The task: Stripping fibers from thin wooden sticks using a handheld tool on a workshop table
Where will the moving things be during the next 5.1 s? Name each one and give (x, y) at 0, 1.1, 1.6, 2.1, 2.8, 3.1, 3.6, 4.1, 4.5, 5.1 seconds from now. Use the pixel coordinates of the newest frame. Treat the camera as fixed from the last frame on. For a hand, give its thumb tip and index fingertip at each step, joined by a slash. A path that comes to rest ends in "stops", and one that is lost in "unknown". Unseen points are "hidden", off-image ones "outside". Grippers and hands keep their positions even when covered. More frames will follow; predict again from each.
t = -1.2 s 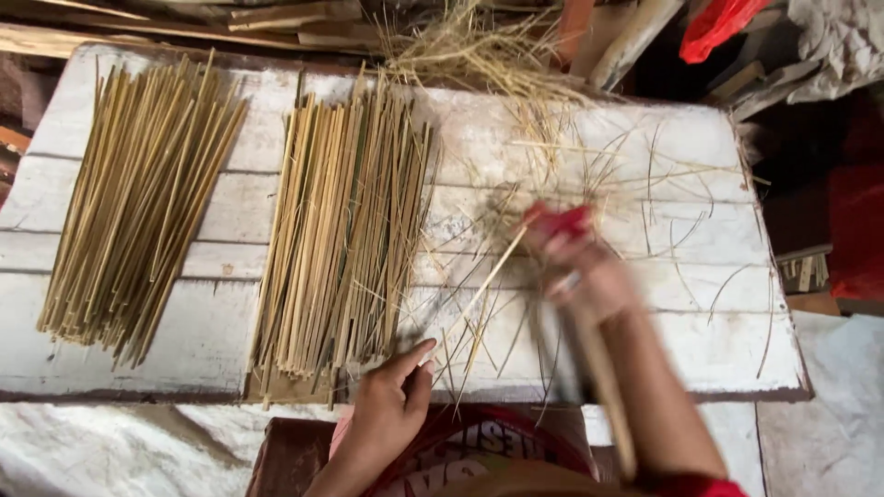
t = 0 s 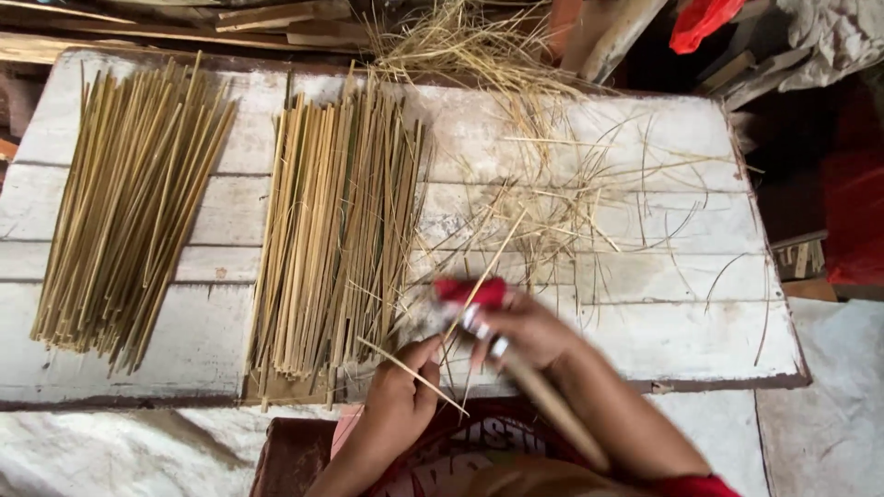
knife with long wooden handle: (532, 387) (520, 385) (525, 382) (547, 369) (517, 393) (555, 363) (575, 356) (572, 364) (573, 363) (555, 375)
thin bamboo stick: (479, 286) (470, 272) (477, 284) (478, 296) (451, 316) (459, 317) (434, 271) (368, 290) (485, 301) (485, 285)
left hand: (435, 373)/(445, 335) (432, 367)/(443, 321) (436, 356)/(457, 336) (424, 364)/(454, 349) (434, 350)/(439, 335) (440, 346)/(439, 340) (424, 292)/(433, 283) (405, 284)/(413, 284) (421, 361)/(426, 343) (435, 352)/(440, 347)
right hand: (470, 317)/(442, 283) (460, 327)/(437, 316) (465, 324)/(439, 294) (490, 306)/(458, 271) (461, 333)/(439, 327) (509, 278)/(484, 253) (551, 275)/(527, 242) (594, 241)/(509, 248) (529, 275)/(518, 261) (504, 282)/(494, 269)

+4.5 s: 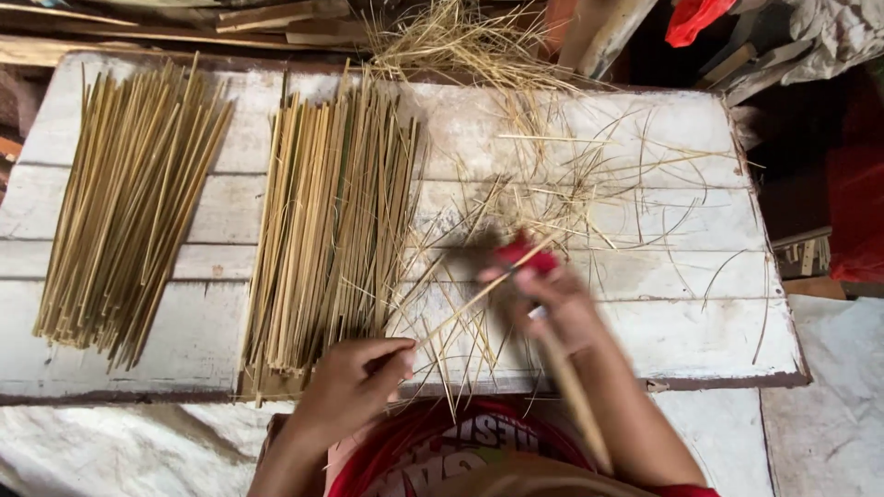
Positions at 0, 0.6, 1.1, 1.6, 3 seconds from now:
knife with long wooden handle: (559, 363) (543, 375) (593, 329) (548, 350) (480, 307)
thin bamboo stick: (474, 301) (472, 286) (496, 268) (469, 284) hidden
left hand: (409, 360)/(416, 343) (422, 351)/(428, 346) (403, 358)/(409, 354) (374, 372)/(378, 361) (162, 296)/(133, 294)
right hand: (516, 275)/(506, 261) (492, 282)/(484, 270) (557, 224)/(542, 218) (501, 275)/(493, 273) (422, 220)/(402, 200)

